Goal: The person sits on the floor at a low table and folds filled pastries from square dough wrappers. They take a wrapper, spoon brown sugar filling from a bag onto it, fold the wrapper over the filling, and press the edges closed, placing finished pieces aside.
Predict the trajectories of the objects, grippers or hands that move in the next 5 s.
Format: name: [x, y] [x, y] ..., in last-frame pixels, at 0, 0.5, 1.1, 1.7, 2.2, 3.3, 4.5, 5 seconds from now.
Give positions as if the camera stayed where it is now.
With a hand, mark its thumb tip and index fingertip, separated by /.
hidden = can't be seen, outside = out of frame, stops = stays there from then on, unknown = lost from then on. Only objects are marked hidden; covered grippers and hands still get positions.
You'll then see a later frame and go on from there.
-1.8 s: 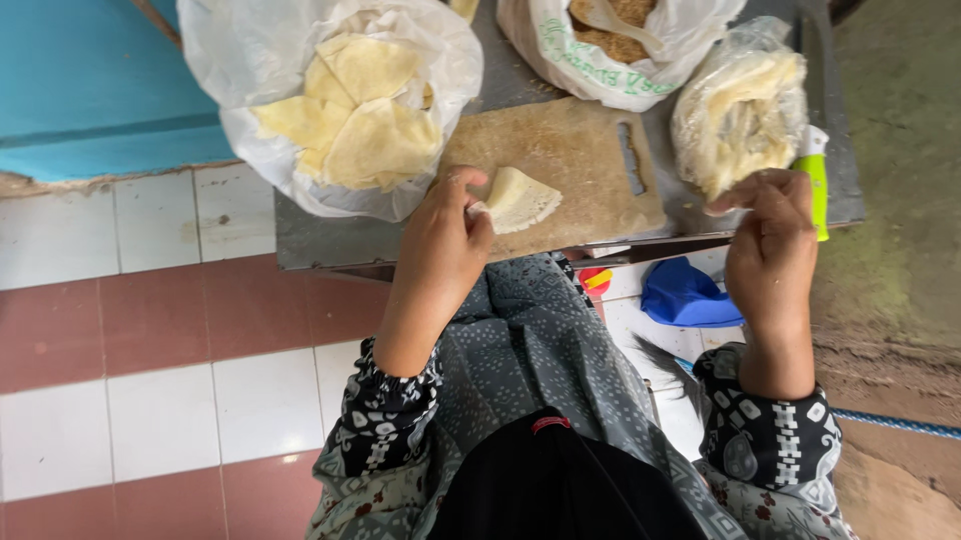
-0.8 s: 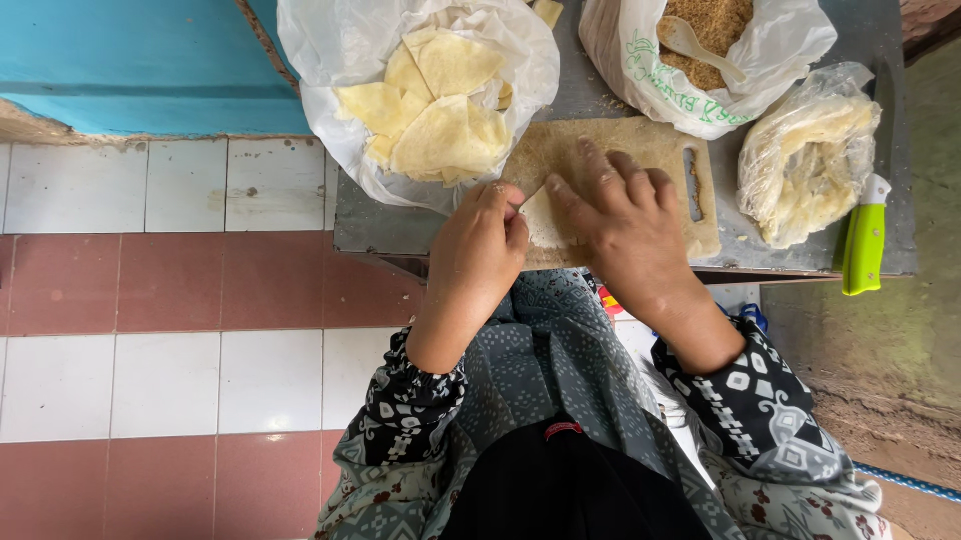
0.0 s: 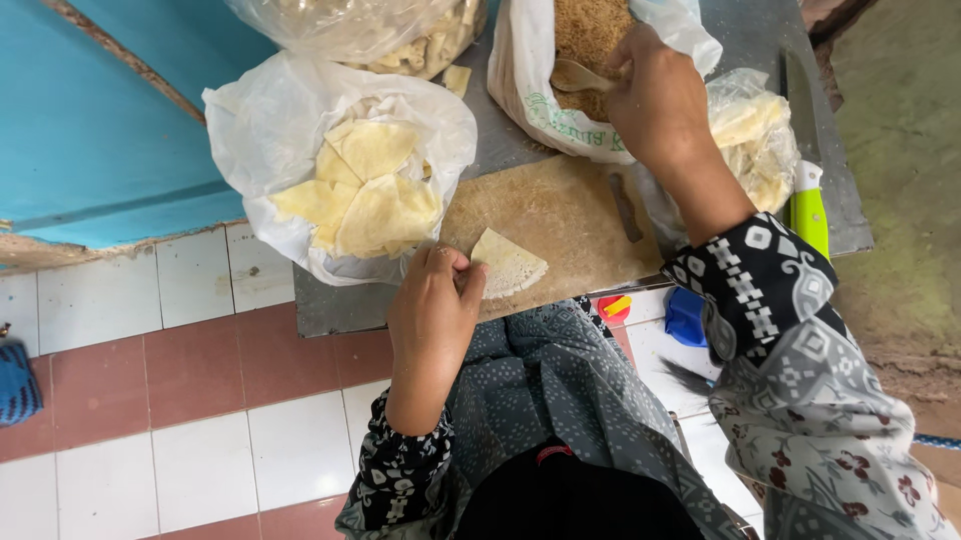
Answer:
cream plastic spoon: [584, 78] [583, 60] [583, 63] [586, 140] [524, 258] [543, 220] [589, 94] [589, 94]
left hand: [482, 264]/[461, 271] [477, 269]/[460, 255] [470, 274]/[455, 250] [468, 277]/[452, 250] [470, 278]/[447, 246] [481, 275]/[463, 236] [488, 281]/[475, 270] [492, 288]/[476, 254]
right hand: [627, 80]/[620, 61] [628, 37]/[611, 40] [620, 27]/[607, 33] [664, 95]/[634, 112] [581, 245]/[561, 237] [618, 206]/[594, 202] [532, 263]/[538, 247] [504, 274]/[506, 236]

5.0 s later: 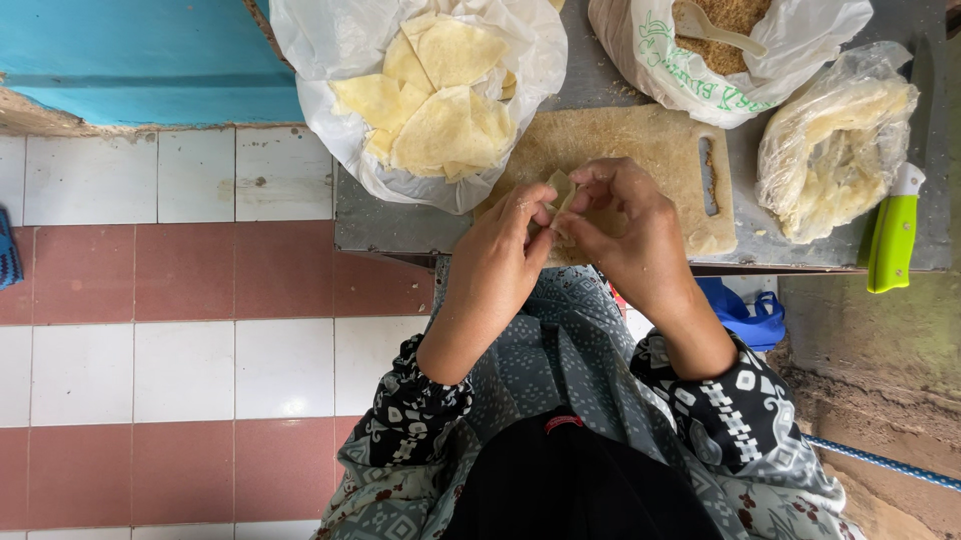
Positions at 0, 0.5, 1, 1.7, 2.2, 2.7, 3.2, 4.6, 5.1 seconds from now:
left hand: [550, 232]/[546, 191] [550, 228]/[553, 201] [539, 253]/[555, 220] [558, 232]/[547, 226] [555, 215]/[542, 209] [555, 234]/[551, 217] [554, 242]/[551, 223] [557, 224]/[553, 216] [558, 228]/[551, 221]
right hand: [567, 220]/[580, 178] [588, 218]/[592, 186] [603, 263]/[577, 232] [587, 227]/[588, 215] [573, 226]/[582, 210] [583, 215]/[582, 199] [584, 251]/[572, 224] [573, 234]/[575, 220] [598, 215]/[604, 195]

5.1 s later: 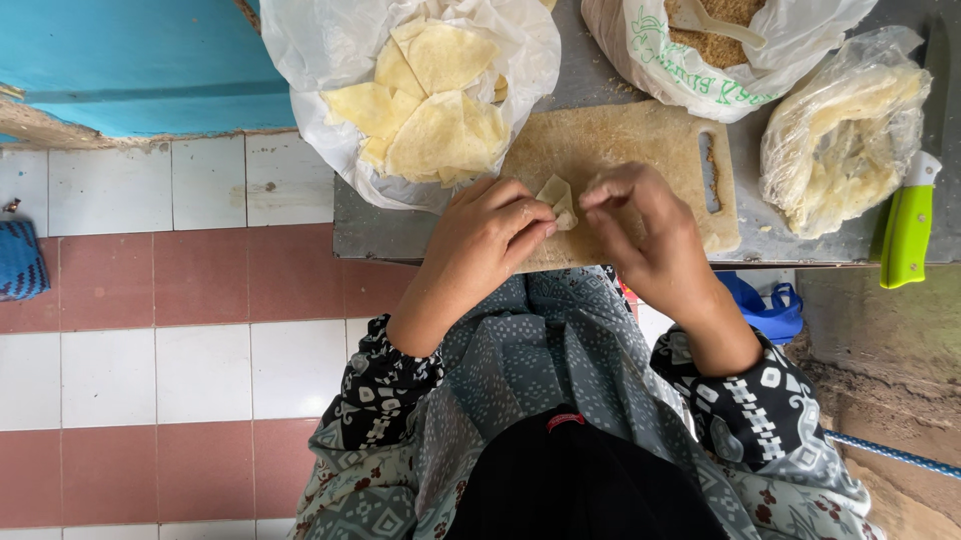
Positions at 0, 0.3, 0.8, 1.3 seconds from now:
right hand: [592, 213]/[597, 194] [565, 240]/[571, 208] [565, 231]/[572, 204] [570, 218]/[583, 183]

